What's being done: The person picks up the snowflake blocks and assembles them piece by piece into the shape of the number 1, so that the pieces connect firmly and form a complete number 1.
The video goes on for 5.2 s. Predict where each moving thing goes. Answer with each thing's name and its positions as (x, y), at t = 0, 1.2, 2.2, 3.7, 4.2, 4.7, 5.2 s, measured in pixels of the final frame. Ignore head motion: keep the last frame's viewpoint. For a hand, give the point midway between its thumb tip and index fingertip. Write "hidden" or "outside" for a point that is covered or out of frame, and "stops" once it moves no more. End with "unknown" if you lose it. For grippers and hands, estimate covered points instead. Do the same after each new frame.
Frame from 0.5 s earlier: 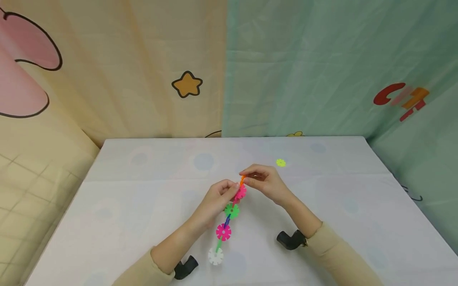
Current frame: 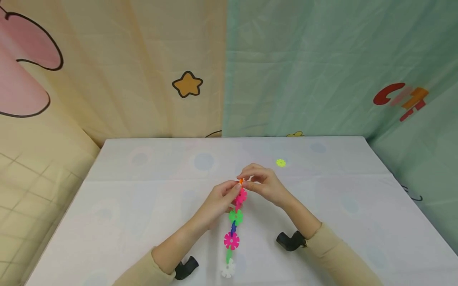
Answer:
yellow snowflake block: (281, 163) (281, 163) (281, 163) (278, 164) (270, 167) (259, 168) (243, 170)
right hand: (240, 183) (257, 171) (287, 162) (280, 164) (271, 165) (258, 166) (242, 167)

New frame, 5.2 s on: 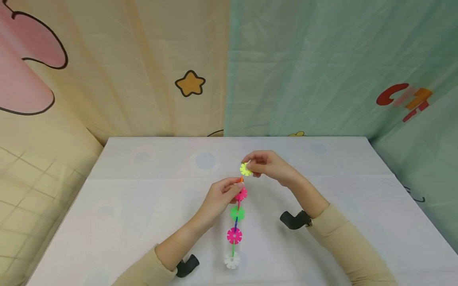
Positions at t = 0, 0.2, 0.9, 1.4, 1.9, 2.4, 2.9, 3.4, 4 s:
chain of colorful snowflake blocks: (238, 214) (236, 214) (234, 212) (231, 212) (228, 208) (229, 209) (236, 203) (236, 198) (237, 188)
yellow snowflake block: (245, 169) (244, 169) (241, 171) (240, 172) (236, 167) (238, 168) (238, 164) (236, 160) (232, 151)
left hand: (242, 184) (241, 183) (239, 182) (238, 184) (235, 178) (237, 179) (239, 173) (236, 170) (234, 161)
right hand: (244, 166) (241, 166) (239, 168) (237, 170) (235, 165) (235, 166) (235, 160) (244, 165) (240, 201)

